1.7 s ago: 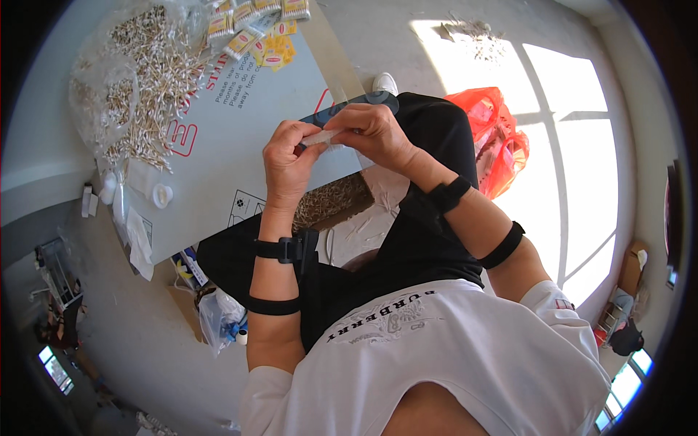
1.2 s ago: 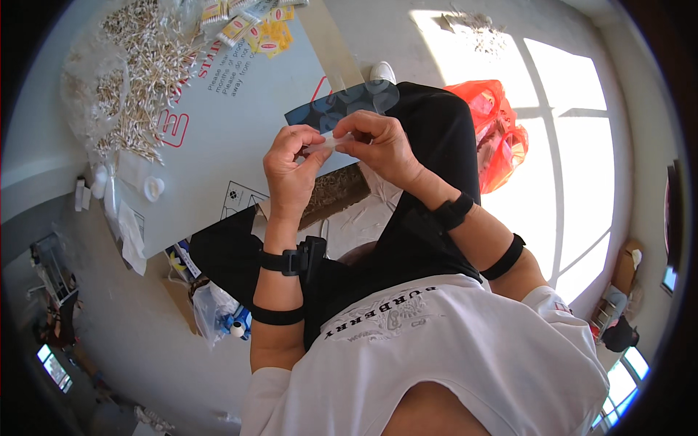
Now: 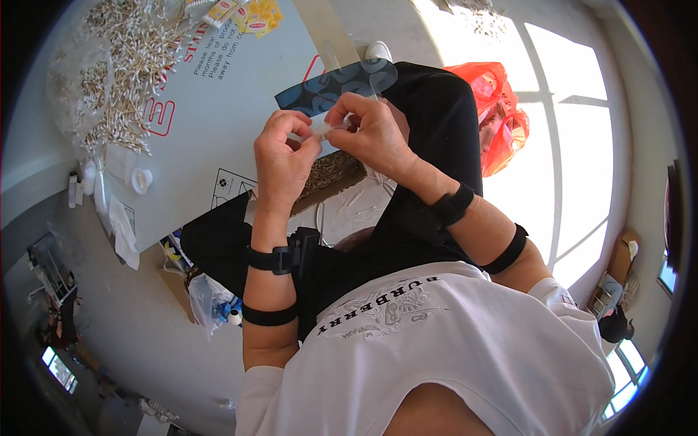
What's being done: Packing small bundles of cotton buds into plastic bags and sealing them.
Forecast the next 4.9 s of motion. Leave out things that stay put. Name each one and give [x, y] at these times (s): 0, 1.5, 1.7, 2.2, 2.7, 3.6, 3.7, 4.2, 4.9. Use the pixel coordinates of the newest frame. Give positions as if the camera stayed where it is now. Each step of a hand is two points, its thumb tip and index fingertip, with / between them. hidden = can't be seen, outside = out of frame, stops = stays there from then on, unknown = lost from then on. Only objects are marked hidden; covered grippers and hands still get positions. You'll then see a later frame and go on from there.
clear packet of cotton buds with yellow label: [320, 129] [323, 130] [322, 132] [321, 136] [327, 140] [333, 139] [334, 141] [333, 140] [326, 140]
left hand: [315, 140]/[307, 135] [316, 136]/[317, 130] [306, 143]/[306, 140] [300, 142]/[295, 138] [325, 151]/[322, 132] [341, 143]/[338, 133] [332, 147]/[329, 136] [312, 144]/[313, 142] [322, 136]/[319, 124]
right hand: [332, 135]/[336, 127] [336, 134]/[337, 129] [344, 134]/[345, 131] [345, 132]/[350, 126] [349, 144]/[357, 139] [354, 144]/[356, 137] [355, 141]/[356, 134] [350, 139]/[352, 136] [358, 165]/[361, 141]

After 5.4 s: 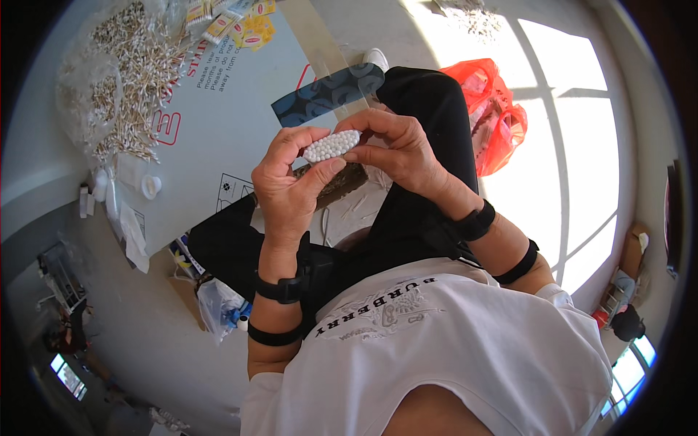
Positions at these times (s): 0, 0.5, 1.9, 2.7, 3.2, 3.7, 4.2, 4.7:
clear packet of cotton buds with yellow label: [332, 147] [328, 152] [328, 137] [335, 138] [342, 143] [348, 152] [321, 150] [325, 146]
left hand: [342, 161]/[325, 137] [310, 125]/[309, 127] [322, 139]/[316, 137] [348, 138]/[331, 126] [362, 151]/[340, 132] [372, 161]/[348, 134] [300, 124]/[299, 123] [290, 129]/[294, 120]
right hand: [345, 157]/[341, 137] [345, 177]/[335, 171] [342, 140]/[346, 136] [340, 166]/[331, 150] [341, 172]/[330, 154] [343, 169]/[334, 153] [334, 181]/[333, 177] [340, 172]/[337, 173]

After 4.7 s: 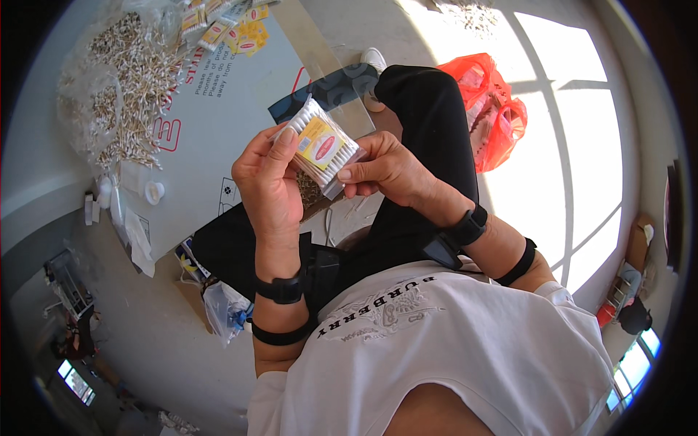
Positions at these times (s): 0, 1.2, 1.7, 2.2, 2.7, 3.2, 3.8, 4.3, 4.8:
clear packet of cotton buds with yellow label: [321, 147] [325, 145] [324, 135] [327, 127] [329, 127] [337, 136] stops
left hand: [285, 132]/[289, 123] [295, 134]/[284, 131] [292, 130]/[283, 133] [291, 124]/[287, 128] [300, 125]/[284, 123] [320, 143]/[302, 132] [330, 158]/[310, 146] [325, 162]/[314, 151] [320, 161]/[310, 150]
right hand: [337, 172]/[334, 173] [344, 170]/[344, 173] [343, 155]/[339, 161] [346, 155]/[338, 150] [350, 144]/[336, 122] [337, 170]/[329, 146] [338, 170]/[325, 138] [338, 175]/[325, 145] [339, 175]/[325, 147]

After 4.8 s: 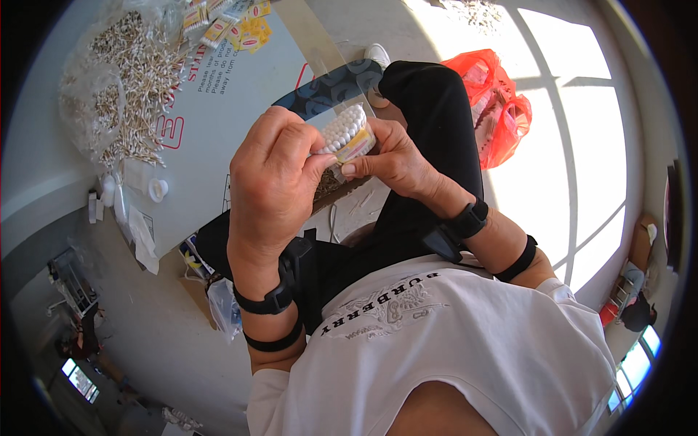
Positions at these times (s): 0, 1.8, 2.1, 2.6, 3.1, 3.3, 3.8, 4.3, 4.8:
clear packet of cotton buds with yellow label: [345, 135] [343, 161] [346, 156] [341, 159] [339, 155] [339, 158] [340, 162] [335, 154] [336, 145]
left hand: [323, 158]/[313, 146] [381, 164]/[356, 141] [376, 170]/[344, 141] [370, 165]/[340, 138] [369, 158]/[340, 144] [375, 159]/[342, 143] [365, 172]/[335, 150] [371, 159]/[340, 140] [344, 155]/[318, 141]
right hand: [342, 171]/[329, 143] [333, 177]/[325, 163] [331, 175]/[324, 160] [330, 182]/[322, 164] [329, 183]/[323, 169] [330, 185]/[323, 171] [327, 186]/[318, 168] [326, 190]/[317, 172] [329, 185]/[318, 163]

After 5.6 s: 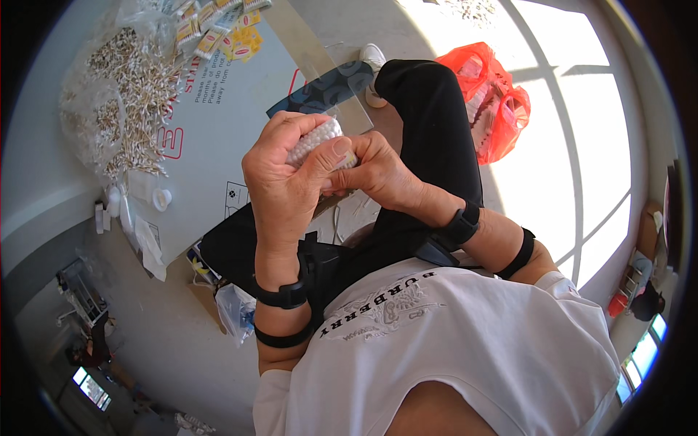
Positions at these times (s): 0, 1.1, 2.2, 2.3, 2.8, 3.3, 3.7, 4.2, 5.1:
clear packet of cotton buds with yellow label: [321, 144] [336, 162] [344, 168] [336, 173] [347, 159] [346, 157] [347, 162] [349, 160] [342, 162]
left hand: [351, 141]/[325, 126] [333, 162]/[329, 151] [370, 177]/[337, 151] [367, 181]/[335, 150] [330, 181]/[324, 150] [322, 177]/[321, 148] [320, 181]/[322, 154] [333, 176]/[332, 152] [349, 169]/[333, 148]

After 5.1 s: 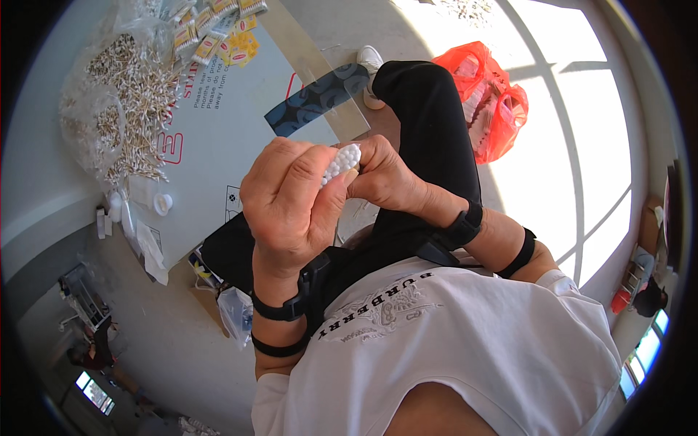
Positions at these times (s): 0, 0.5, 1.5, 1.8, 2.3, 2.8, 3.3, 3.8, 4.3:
clear packet of cotton buds with yellow label: [339, 165] [334, 168] [301, 135] [319, 132] [322, 129] [295, 137] [300, 135] [277, 139] [286, 140]
left hand: [346, 172]/[329, 151] [305, 166]/[307, 143] [280, 127]/[270, 116] [317, 106]/[297, 76] [318, 106]/[297, 77] [302, 165]/[270, 135] [315, 167]/[290, 128] [285, 143]/[276, 134] [295, 141]/[282, 129]
right hand: [323, 195]/[315, 179] [329, 185]/[318, 165] [324, 129]/[331, 140] [325, 129]/[332, 137] [329, 131]/[332, 138] [323, 129]/[328, 134] [320, 130]/[324, 136] [292, 133]/[294, 135] [295, 133]/[294, 129]

